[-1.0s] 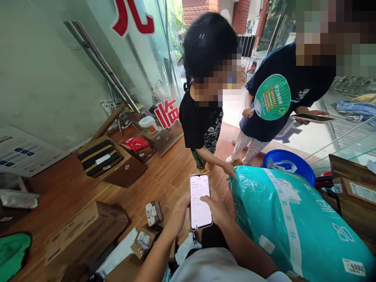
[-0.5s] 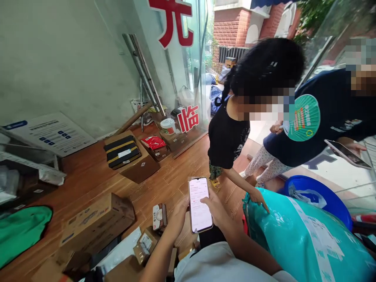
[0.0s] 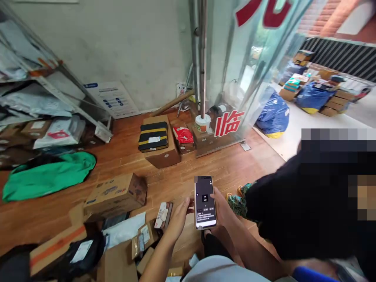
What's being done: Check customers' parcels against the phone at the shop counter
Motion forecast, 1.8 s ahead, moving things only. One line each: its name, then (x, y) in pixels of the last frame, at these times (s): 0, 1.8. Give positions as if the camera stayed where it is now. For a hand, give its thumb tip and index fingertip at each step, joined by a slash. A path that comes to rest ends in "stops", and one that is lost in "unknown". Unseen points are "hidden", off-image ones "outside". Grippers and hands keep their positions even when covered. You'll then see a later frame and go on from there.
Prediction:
smartphone: (205, 202) (176, 155)
right hand: (209, 195)/(206, 192) (179, 147)/(175, 151)

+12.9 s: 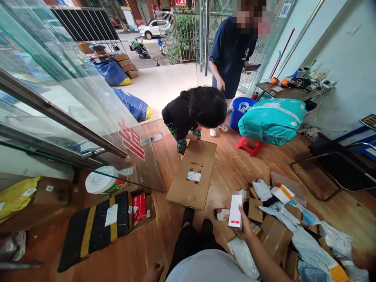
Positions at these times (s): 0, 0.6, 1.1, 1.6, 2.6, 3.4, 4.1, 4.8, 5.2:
smartphone: (236, 211) (230, 186) (208, 171) (209, 165) (203, 165) (205, 165) stops
left hand: (159, 266)/(162, 269) (175, 202)/(174, 204) (176, 198)/(175, 198) (208, 182)/(200, 182) (206, 188)/(203, 183) (205, 187)/(202, 183) (209, 179)/(201, 180) (199, 165)/(200, 164) (199, 165)/(200, 165)
right hand: (237, 207)/(227, 206) (238, 182)/(226, 180) (209, 164)/(202, 173) (208, 159)/(207, 168) (202, 160)/(201, 164) (208, 167)/(204, 163) (209, 167)/(204, 165) (207, 162)/(205, 165) (206, 163)/(205, 166)

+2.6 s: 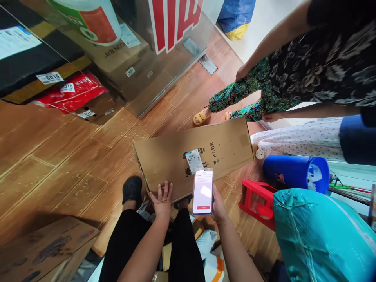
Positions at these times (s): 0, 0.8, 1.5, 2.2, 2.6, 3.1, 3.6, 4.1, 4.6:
smartphone: (203, 192) (205, 193) (204, 199) (203, 203) (202, 203) (200, 200) (198, 201) stops
left hand: (165, 198)/(172, 185) (166, 196)/(171, 185) (182, 200)/(175, 184) (200, 184)/(203, 180) (199, 183)/(200, 179) (197, 183)/(199, 177) (193, 183)/(196, 178) (194, 182)/(196, 179) (191, 183)/(193, 180)
right hand: (213, 185)/(203, 183) (205, 210)/(207, 184) (206, 219)/(205, 190) (214, 199)/(205, 194) (212, 199)/(203, 193) (211, 196)/(202, 191) (208, 197)/(200, 192) (207, 197)/(199, 192) (205, 198)/(197, 191)

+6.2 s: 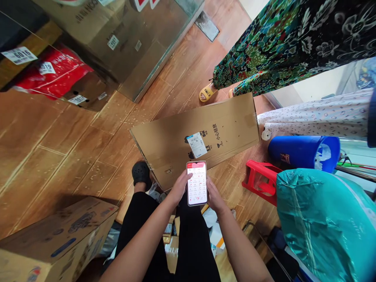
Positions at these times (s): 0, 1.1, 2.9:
right hand: (206, 180)/(199, 176) (201, 193)/(204, 175) (212, 179)/(201, 177)

